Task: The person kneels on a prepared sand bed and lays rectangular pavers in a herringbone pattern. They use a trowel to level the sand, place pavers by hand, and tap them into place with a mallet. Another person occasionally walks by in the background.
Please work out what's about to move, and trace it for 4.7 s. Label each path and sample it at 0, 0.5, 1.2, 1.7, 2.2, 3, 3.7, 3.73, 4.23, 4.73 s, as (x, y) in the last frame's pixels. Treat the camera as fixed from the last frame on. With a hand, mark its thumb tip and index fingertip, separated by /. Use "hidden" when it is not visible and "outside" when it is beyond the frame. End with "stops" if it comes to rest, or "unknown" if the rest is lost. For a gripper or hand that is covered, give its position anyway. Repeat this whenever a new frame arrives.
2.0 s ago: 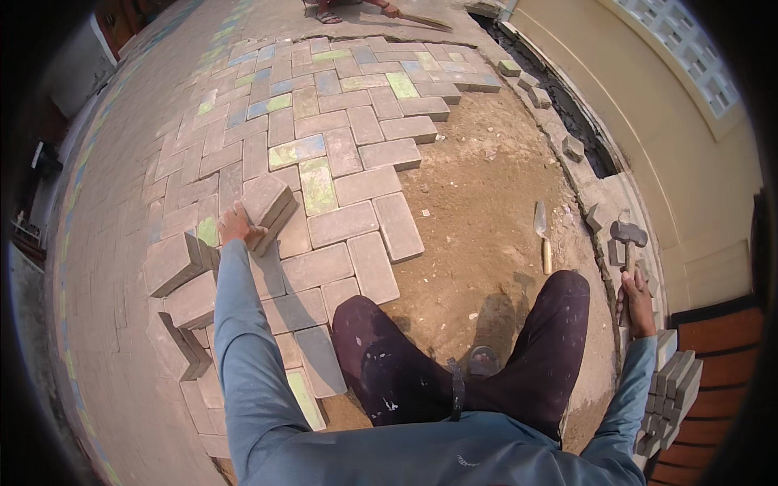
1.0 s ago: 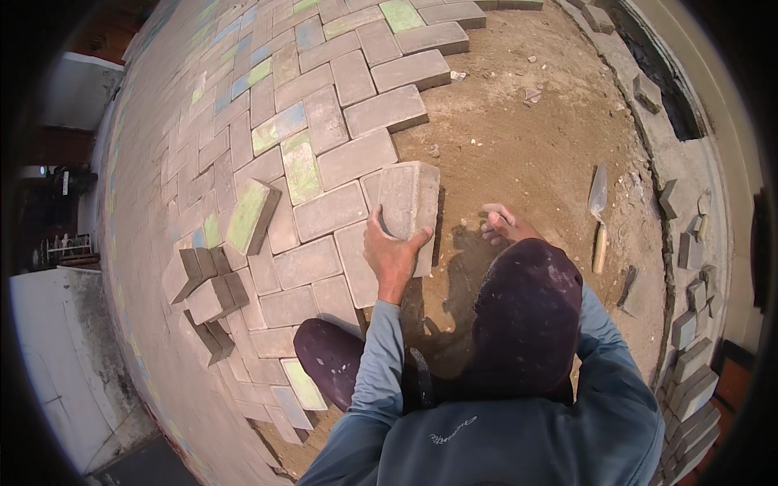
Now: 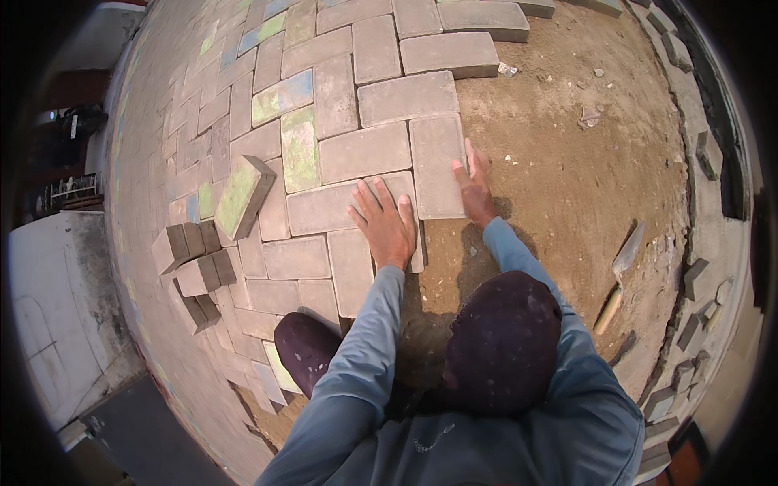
wooden-handled mallet: hidden hidden (541, 354) (524, 269) (475, 134) (517, 151) (493, 125) (495, 121) (466, 130) (479, 162)
left hand: (404, 199)/(374, 180) (461, 193)/(419, 167) (463, 198)/(402, 172) (477, 193)/(408, 171) (481, 192)/(413, 166) (474, 194)/(407, 171) (475, 195)/(413, 168) (475, 200)/(415, 170) (475, 196)/(421, 172) (426, 194)/(387, 162)
right hand: (454, 162)/(470, 137) (523, 191)/(524, 174) (540, 358)/(560, 348) (558, 353)/(560, 348) (492, 149)/(509, 144) (505, 162)/(501, 173) (491, 144)/(500, 148) (491, 146)/(503, 146) (479, 159)/(493, 152) (495, 186)/(501, 183)

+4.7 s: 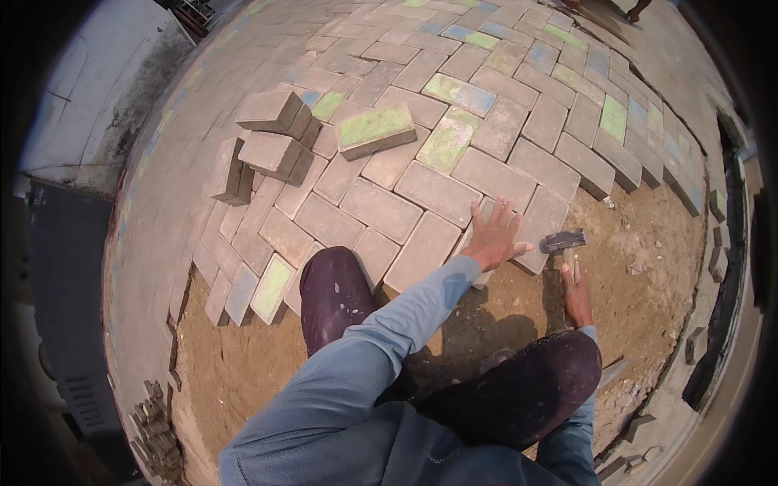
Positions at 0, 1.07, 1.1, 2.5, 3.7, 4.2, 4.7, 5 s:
green-topped paver: (376, 130) (504, 212) (506, 202) (591, 215) (596, 223) (599, 222) (597, 223) (597, 216)
wooden-handled mallet: (565, 249) hidden hidden hidden (537, 414) stops
pointed trowel with wooden handle: (611, 373) (611, 373) (611, 373) (611, 373) (599, 389) stops
left hand: (525, 243)/(515, 201) (481, 220)/(502, 184) (481, 216)/(491, 179) (452, 220)/(428, 199) (572, 223)/(570, 203) (545, 232)/(542, 205) stops
right hand: (568, 271)/(569, 273) (501, 245)/(527, 203) (500, 241)/(527, 198) (585, 219)/(605, 220) (578, 397)/(590, 399) (574, 248)/(605, 237) (594, 246)/(625, 242) (568, 223)/(604, 216)

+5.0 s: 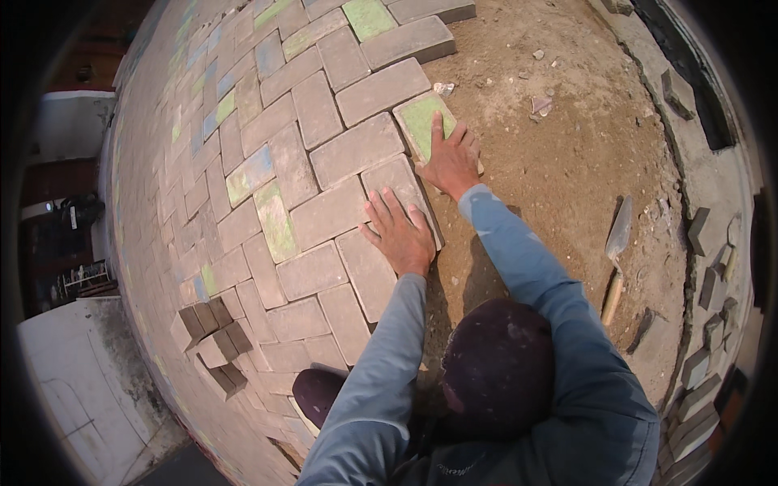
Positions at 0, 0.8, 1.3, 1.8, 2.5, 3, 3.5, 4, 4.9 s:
green-topped paver: (434, 131) (649, 338) (650, 329) stops
pointed trowel with wooden handle: (616, 258) (616, 258) (596, 273) (507, 164) (481, 123) (554, 259) (629, 211) (600, 78) (640, 173)
left hand: (411, 208)/(385, 191) (398, 204)/(373, 184) (342, 278)/(317, 268) (346, 277)/(321, 267) (342, 281)/(317, 271) (338, 281)/(313, 270) (334, 279)/(311, 269) (339, 280)/(316, 268) (340, 274)/(316, 263)
right hand: (419, 168)/(444, 119) (623, 305)/(645, 294) (580, 280)/(586, 280) (508, 206)/(518, 191) (514, 139)/(518, 130) (598, 262)/(594, 250) (618, 214)/(618, 215) (607, 84)/(599, 89) (639, 185)/(635, 190)

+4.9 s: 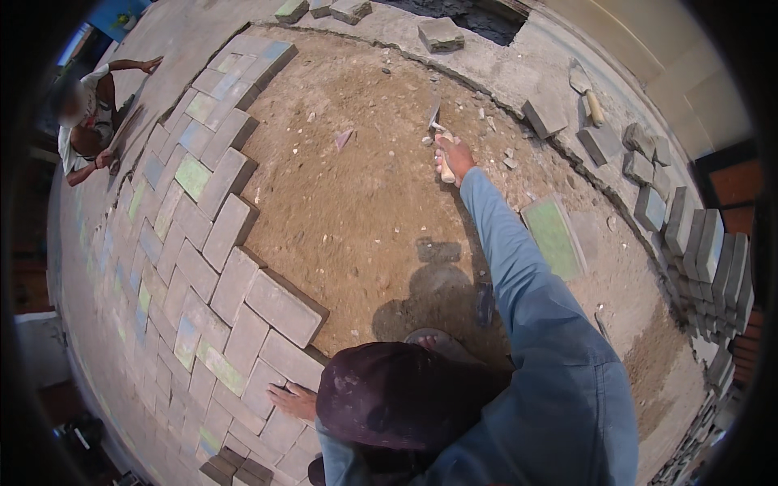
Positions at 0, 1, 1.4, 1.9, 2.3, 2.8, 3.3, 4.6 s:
pointed trowel with wooden handle: (438, 131) (391, 129) (338, 196) (336, 127) (296, 149) (328, 101) (304, 217) (448, 134)
right hand: (443, 141)/(446, 147) (377, 144)/(387, 138) (369, 210)/(373, 195) (366, 131)/(368, 120) (298, 161)/(308, 156) (325, 117)/(336, 115) (322, 216)/(318, 201) (448, 151)/(462, 145)

